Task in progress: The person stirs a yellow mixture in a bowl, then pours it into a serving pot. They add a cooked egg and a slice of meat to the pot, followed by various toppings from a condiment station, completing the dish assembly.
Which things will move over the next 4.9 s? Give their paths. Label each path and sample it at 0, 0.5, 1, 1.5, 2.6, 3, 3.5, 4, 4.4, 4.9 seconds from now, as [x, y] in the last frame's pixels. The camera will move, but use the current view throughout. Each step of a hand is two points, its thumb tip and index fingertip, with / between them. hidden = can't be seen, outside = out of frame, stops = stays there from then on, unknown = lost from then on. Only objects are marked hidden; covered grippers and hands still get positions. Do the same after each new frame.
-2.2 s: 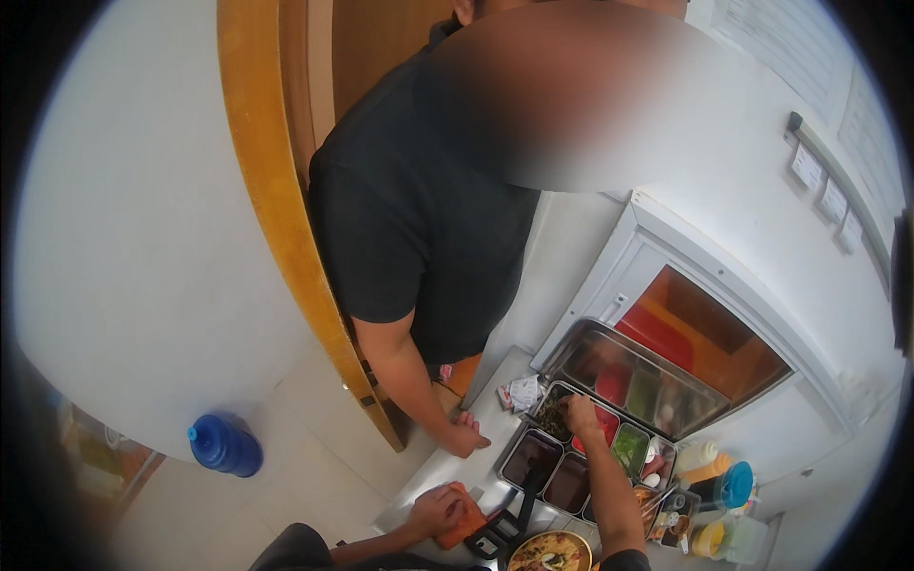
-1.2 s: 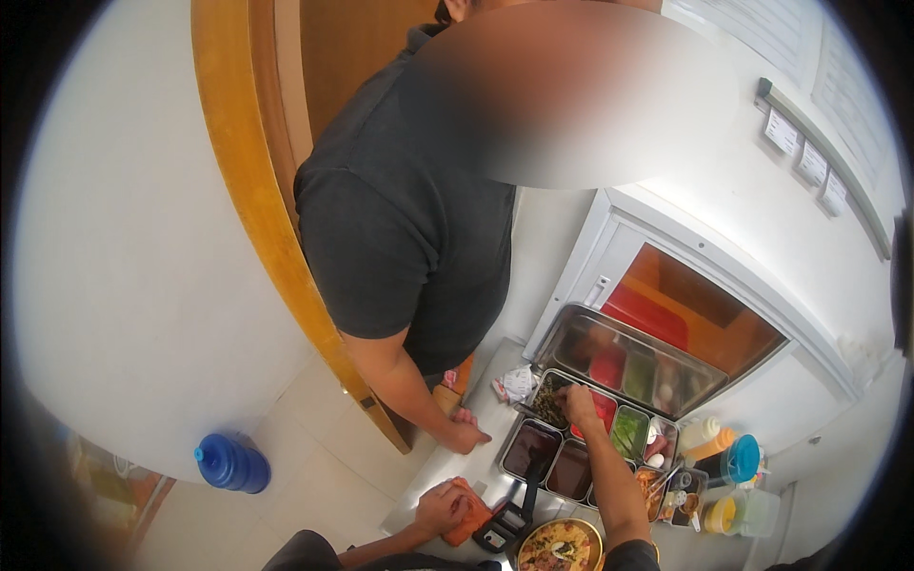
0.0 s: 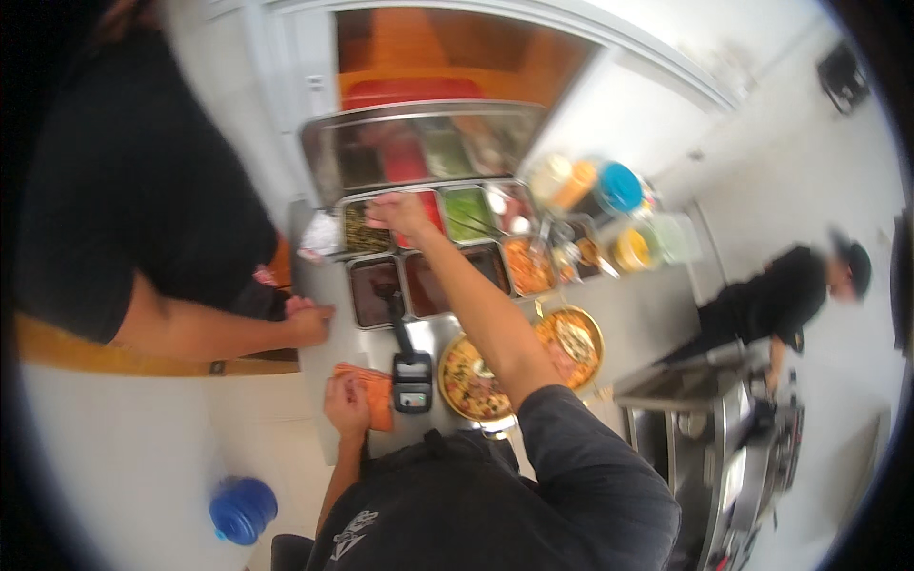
right hand: [369, 210]/[369, 203] [598, 326]/[595, 318] [572, 339]/[569, 339] [588, 345]/[587, 342] [537, 299]/[538, 294] [372, 228]/[376, 222] [373, 235]/[369, 220] [470, 209]/[466, 203] [481, 239]/[487, 228] [495, 226]/[495, 219]

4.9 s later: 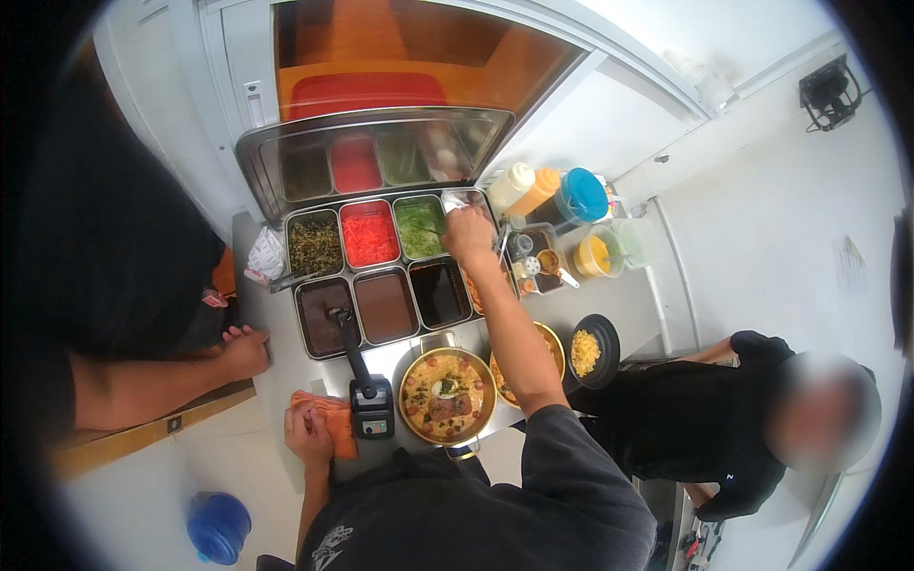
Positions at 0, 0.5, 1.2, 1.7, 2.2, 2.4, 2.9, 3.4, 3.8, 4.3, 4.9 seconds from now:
small dark metal tongs: [436, 233] [439, 230] [447, 229] [465, 237] [549, 365] [544, 376] [581, 368] [595, 302] [459, 227] [433, 224] [440, 221]
left hand: [313, 411]/[312, 405] [311, 409]/[311, 405] [311, 409]/[310, 405] [311, 407]/[310, 402] [309, 405]/[307, 399] [307, 404]/[305, 399] [293, 401]/[290, 394] [301, 386]/[298, 379] [315, 400]/[314, 396] stops
right hand: [451, 235]/[451, 227] [450, 234]/[450, 227] [457, 238]/[459, 229] [469, 248]/[475, 238] [564, 382]/[567, 376] [556, 392]/[559, 386] [585, 383]/[591, 377] [591, 317]/[598, 304] [470, 241]/[479, 230] [460, 230]/[461, 223] [455, 220]/[458, 214]

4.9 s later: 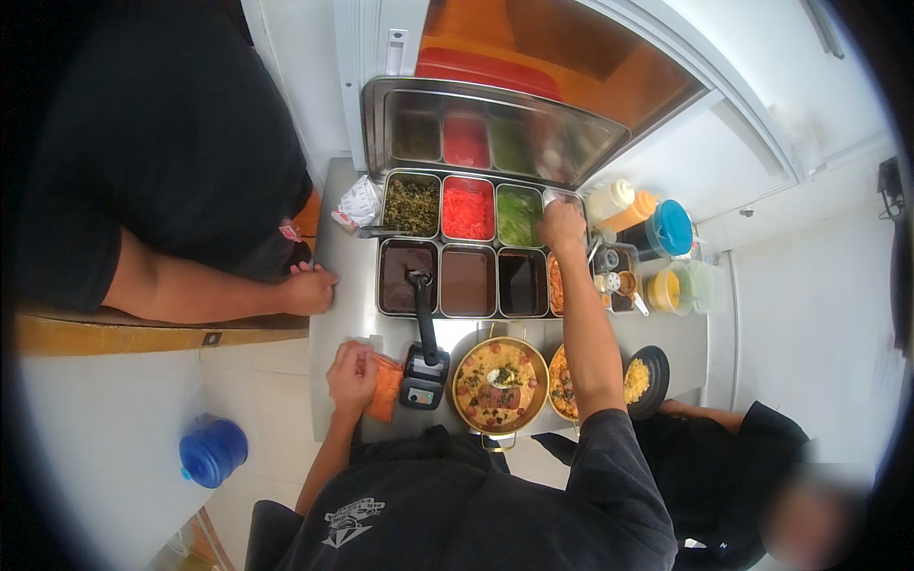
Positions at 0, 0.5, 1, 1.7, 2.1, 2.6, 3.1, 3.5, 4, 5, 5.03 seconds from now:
small dark metal tongs: [534, 217] [546, 219] [556, 304] [537, 403] [567, 386] [519, 235] [526, 231] [526, 231] hidden hidden hidden
left hand: [368, 354]/[367, 349] [369, 353]/[367, 349] [367, 350]/[366, 346] [368, 350]/[367, 346] [367, 350]/[367, 345] [366, 350]/[367, 345] [410, 410]/[414, 405] [471, 499]/[479, 487] [542, 522]/[549, 512] [607, 560]/[605, 558] [608, 557]/[607, 555]
right hand: [548, 220]/[551, 216] [559, 225]/[560, 223] [578, 319]/[577, 311] [546, 413]/[550, 399] [572, 385]/[578, 371] [527, 233]/[553, 233] [503, 478]/[509, 471] [526, 535]/[534, 529] [544, 558]/[547, 552] outside outside

